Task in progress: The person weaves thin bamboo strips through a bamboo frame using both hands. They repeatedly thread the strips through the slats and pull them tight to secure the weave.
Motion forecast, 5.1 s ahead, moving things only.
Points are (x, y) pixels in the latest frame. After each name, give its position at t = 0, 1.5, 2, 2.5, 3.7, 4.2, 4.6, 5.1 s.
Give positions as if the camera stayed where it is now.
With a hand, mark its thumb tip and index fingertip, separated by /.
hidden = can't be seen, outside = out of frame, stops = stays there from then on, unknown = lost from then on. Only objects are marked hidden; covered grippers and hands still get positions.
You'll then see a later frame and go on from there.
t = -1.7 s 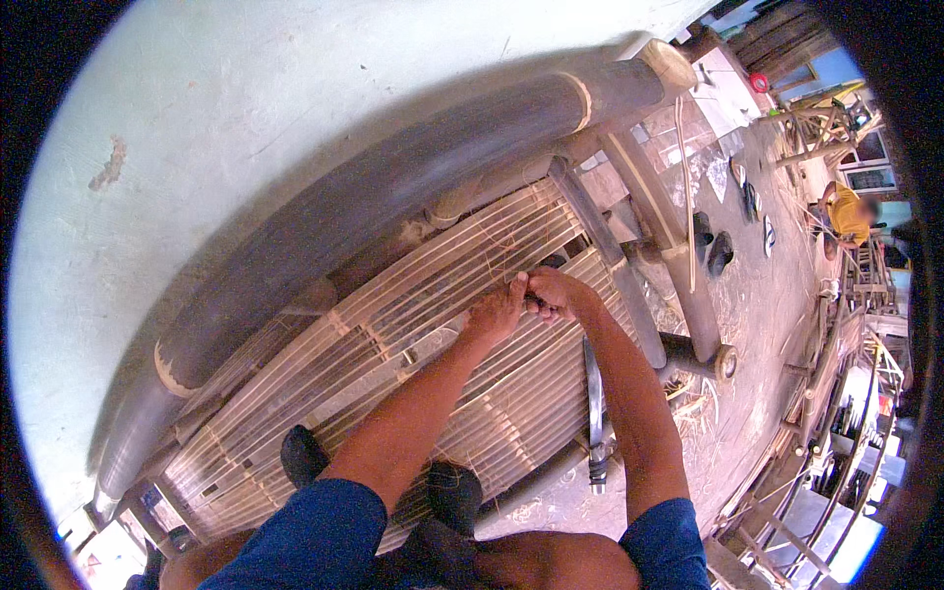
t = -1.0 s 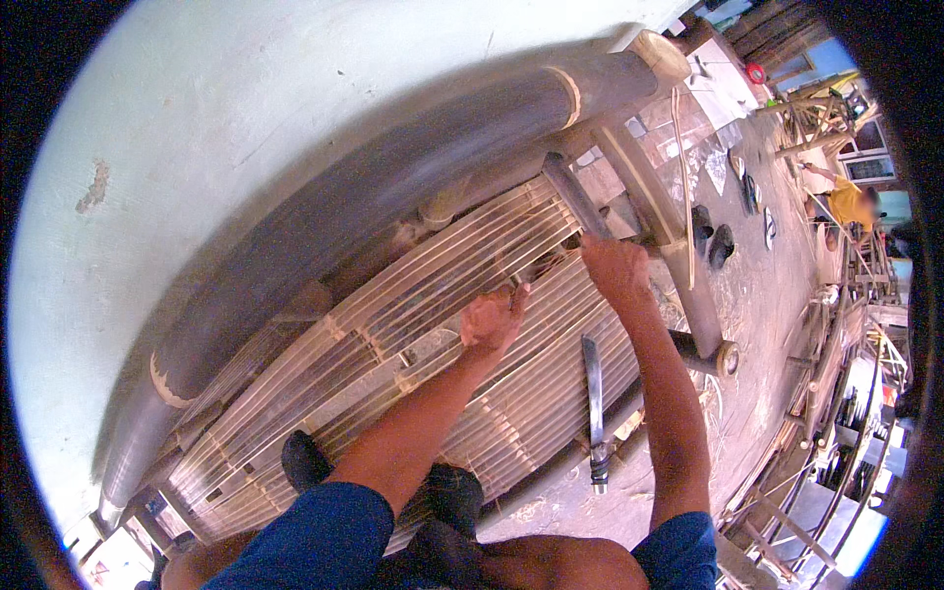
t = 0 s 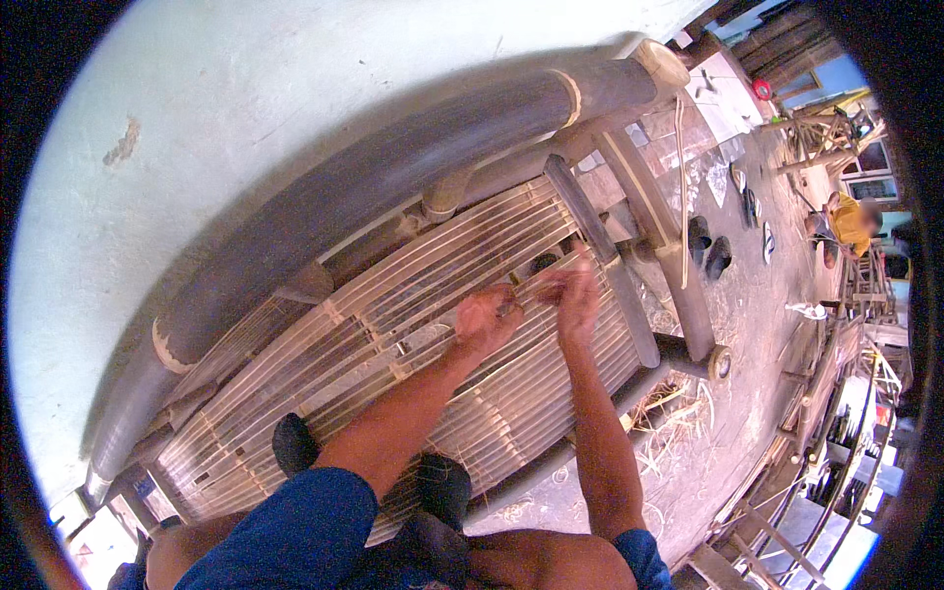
thin bamboo binding strip: (537, 289) (551, 274) (541, 330) hidden hidden hidden hidden hidden
thin bamboo binding strip: hidden hidden hidden hidden (416, 343) (422, 329) (429, 337) (439, 309)
left hand: (518, 305)/(514, 294) (537, 300)/(524, 283) (539, 341)/(536, 321) (397, 369)/(392, 355) (398, 345)/(406, 345) (421, 328)/(426, 331) (418, 337)/(419, 341) (422, 349)/(417, 359)
right hand: (578, 262)/(574, 247) (582, 254)/(580, 279) (571, 306)/(566, 326) (501, 357)/(516, 341) (417, 353)/(427, 343) (409, 338)/(420, 353) (425, 338)/(440, 334) (471, 302)/(482, 290)

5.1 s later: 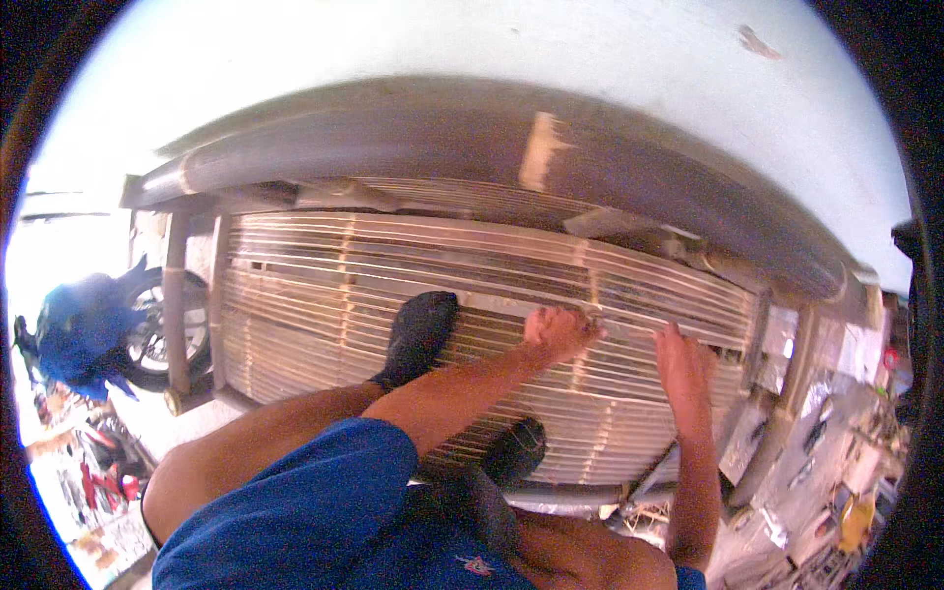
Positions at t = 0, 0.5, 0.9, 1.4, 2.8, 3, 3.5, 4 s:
thin bamboo binding strip: (631, 320) (594, 335) (606, 334) (656, 364) hidden hidden hidden hidden
thin bamboo binding strip: hidden hidden hidden hidden hidden hidden (509, 318) (499, 300)
left hand: (595, 336)/(577, 338) (593, 333)/(583, 330) (586, 332)/(583, 328) (585, 342)/(576, 327) (368, 319)/(368, 298) (354, 328)/(350, 310) (472, 320)/(468, 295) (462, 289)/(472, 292)
right hand: (659, 337)/(669, 335) (594, 344)/(589, 342) (633, 328)/(632, 317) (740, 393)/(709, 367) (482, 349)/(505, 333) (436, 344)/(461, 329) (560, 327)/(563, 348) (531, 307)/(543, 302)

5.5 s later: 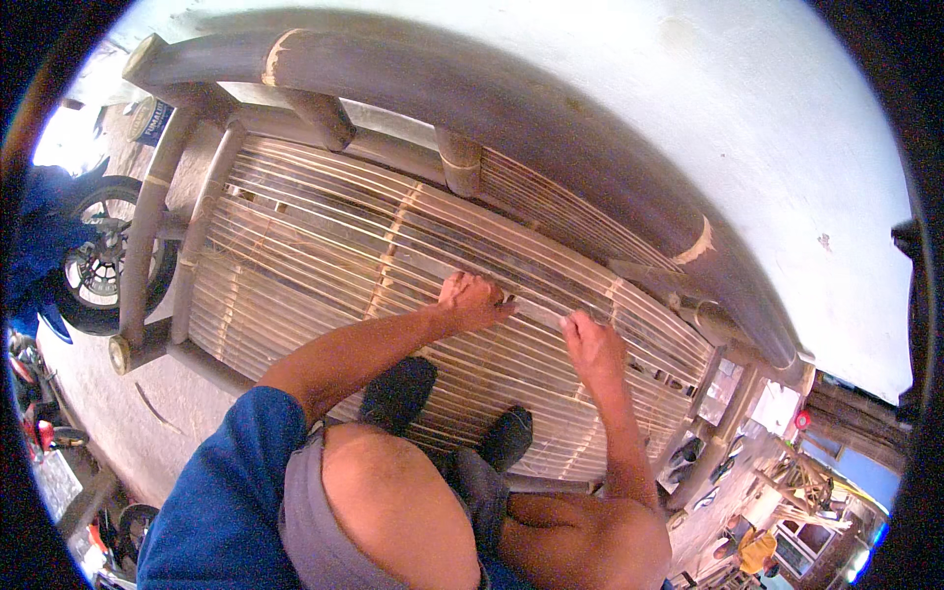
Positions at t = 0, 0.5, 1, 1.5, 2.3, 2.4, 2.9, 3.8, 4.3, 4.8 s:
thin bamboo binding strip: (540, 308) (511, 310) (517, 337) (517, 365) (576, 326) (579, 328) (572, 359) hidden hidden hidden
thin bamboo binding strip: hidden hidden hidden hidden hidden hidden hidden (369, 279) (369, 279) (363, 211)
left hand: (511, 312)/(493, 307) (505, 320)/(506, 312) (501, 305)/(489, 302) (500, 310)/(493, 303) (492, 319)/(486, 315) (493, 317)/(486, 314) (523, 349)/(533, 333) (357, 279)/(355, 250) (353, 269)/(351, 258) (360, 267)/(350, 245)
right hand: (563, 325)/(570, 328) (508, 321)/(509, 321) (530, 367)/(531, 367) (527, 392)/(523, 409) (651, 377)/(624, 397) (658, 368)/(629, 389) (643, 386)/(635, 426) (625, 319)/(638, 305) (421, 293)/(426, 276) (361, 181)/(372, 212)

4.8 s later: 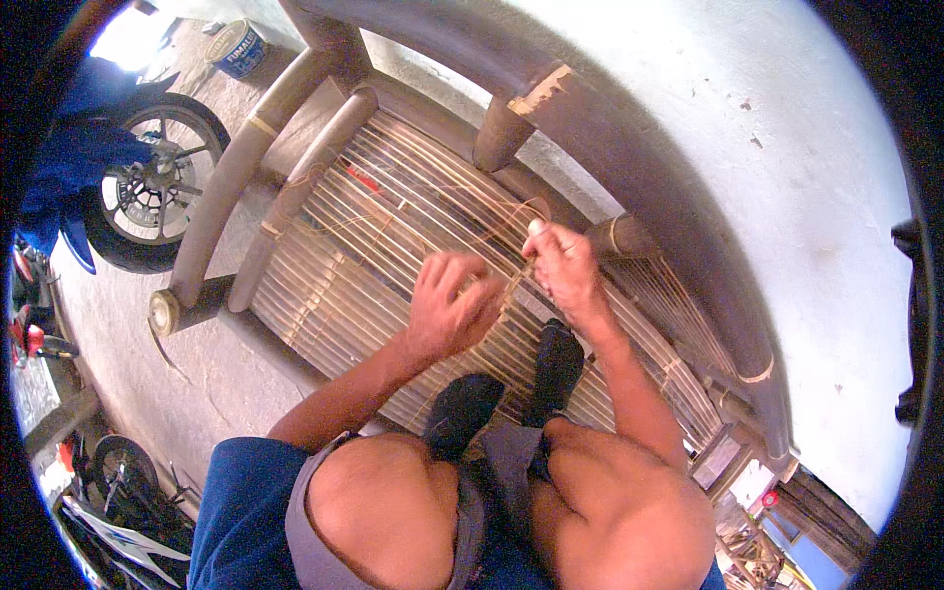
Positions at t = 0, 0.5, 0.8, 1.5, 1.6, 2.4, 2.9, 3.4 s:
thin bamboo binding strip: (516, 254) (491, 237) (534, 244) (505, 282) (509, 283) stops
left hand: (497, 306)/(498, 285) (512, 304)/(499, 288) (511, 281)/(489, 285) (511, 275)/(479, 276) (516, 284)/(477, 284) (515, 292)/(494, 290) (511, 291)/(500, 285) (508, 304)/(509, 292)
right hand: (530, 228)/(523, 257) (558, 238)/(556, 282) (601, 188)/(599, 156) (491, 292)/(491, 295) (494, 288)/(489, 292) (520, 318)/(520, 307) (526, 314)/(531, 325) (511, 310)/(500, 313)

